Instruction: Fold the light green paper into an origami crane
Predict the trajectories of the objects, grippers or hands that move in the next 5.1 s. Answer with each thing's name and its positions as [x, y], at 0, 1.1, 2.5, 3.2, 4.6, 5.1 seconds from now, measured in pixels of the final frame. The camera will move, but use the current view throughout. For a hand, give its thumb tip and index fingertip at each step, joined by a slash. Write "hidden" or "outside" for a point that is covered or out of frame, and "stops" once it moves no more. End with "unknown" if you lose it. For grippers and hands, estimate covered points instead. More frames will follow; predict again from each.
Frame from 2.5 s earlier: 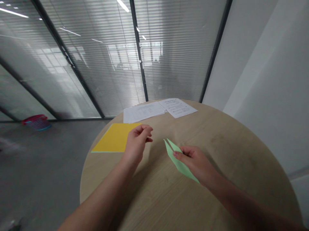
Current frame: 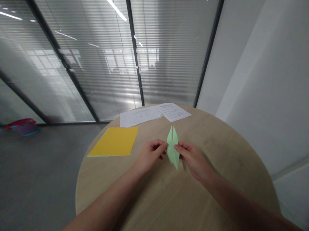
light green origami paper crane: [173, 148] [173, 159] [173, 165] stops
left hand: [169, 144]/[169, 149] [163, 145]/[163, 141] [165, 147]/[166, 141] [165, 149]/[163, 145] [164, 150]/[164, 142] [164, 148]/[164, 142]
right hand: [173, 146]/[171, 150] [169, 152]/[170, 158] [167, 157]/[165, 161] [164, 160]/[162, 161] [166, 155]/[165, 162] [166, 155]/[163, 161]

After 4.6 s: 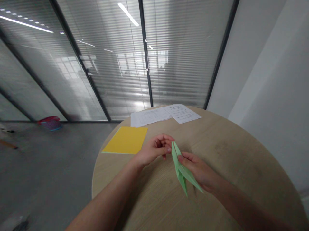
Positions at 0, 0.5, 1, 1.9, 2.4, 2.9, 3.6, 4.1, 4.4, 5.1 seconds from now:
left hand: [173, 150]/[173, 142] [173, 149]/[173, 143] [174, 150]/[175, 142] [170, 148]/[170, 148] [170, 147]/[171, 149] [174, 150]/[176, 150] [174, 148]/[175, 149] [175, 148]/[173, 149] [172, 144]/[173, 142] [171, 146]/[174, 149]
right hand: [175, 156]/[174, 163] [176, 155]/[171, 161] [177, 154]/[173, 162] [176, 155]/[178, 164] [175, 155]/[179, 164] [179, 154]/[182, 163] [180, 156]/[185, 167] [179, 156]/[185, 167] [180, 154]/[182, 164] [180, 154]/[180, 163]

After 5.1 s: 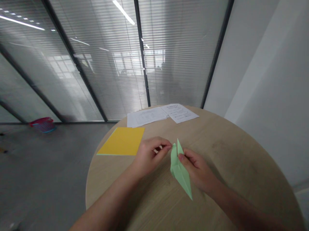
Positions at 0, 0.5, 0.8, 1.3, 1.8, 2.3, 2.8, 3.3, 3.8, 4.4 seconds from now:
light green origami paper crane: [180, 169] [179, 168] [179, 170] [182, 176] [183, 174] [180, 172] [183, 177] [183, 176] [182, 171] [178, 167]
left hand: [168, 146]/[171, 149] [166, 146]/[170, 146] [170, 150]/[174, 148] [175, 154]/[178, 157] [176, 155]/[180, 158] [175, 154]/[179, 157] [174, 154]/[177, 156] [178, 153]/[180, 156] [178, 150]/[178, 150] [176, 147]/[176, 150]
right hand: [177, 155]/[177, 163] [177, 155]/[178, 164] [177, 156]/[179, 166] [178, 155]/[178, 158] [178, 154]/[175, 155] [179, 153]/[176, 157] [180, 152]/[180, 158] [181, 152]/[180, 157] [181, 150]/[180, 154] [177, 154]/[177, 158]

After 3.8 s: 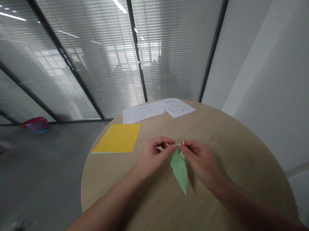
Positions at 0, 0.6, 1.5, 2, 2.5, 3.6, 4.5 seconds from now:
light green origami paper crane: [179, 167] [175, 162] [175, 157] [175, 153] [175, 153] [177, 144] [178, 145]
left hand: [174, 146]/[174, 146] [172, 142]/[172, 145] [172, 143]/[172, 141] [173, 143]/[171, 146] [173, 144]/[171, 147] [175, 144]/[171, 140] [178, 145]/[173, 156]

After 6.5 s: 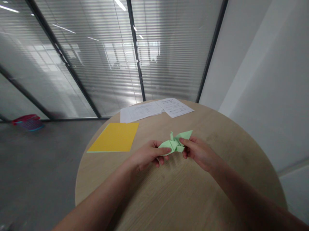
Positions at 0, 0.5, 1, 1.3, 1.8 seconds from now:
left hand: [173, 151]/[168, 156] [174, 147]/[168, 154] [173, 145]/[168, 154] [173, 144]/[169, 153] [168, 140]/[169, 149]

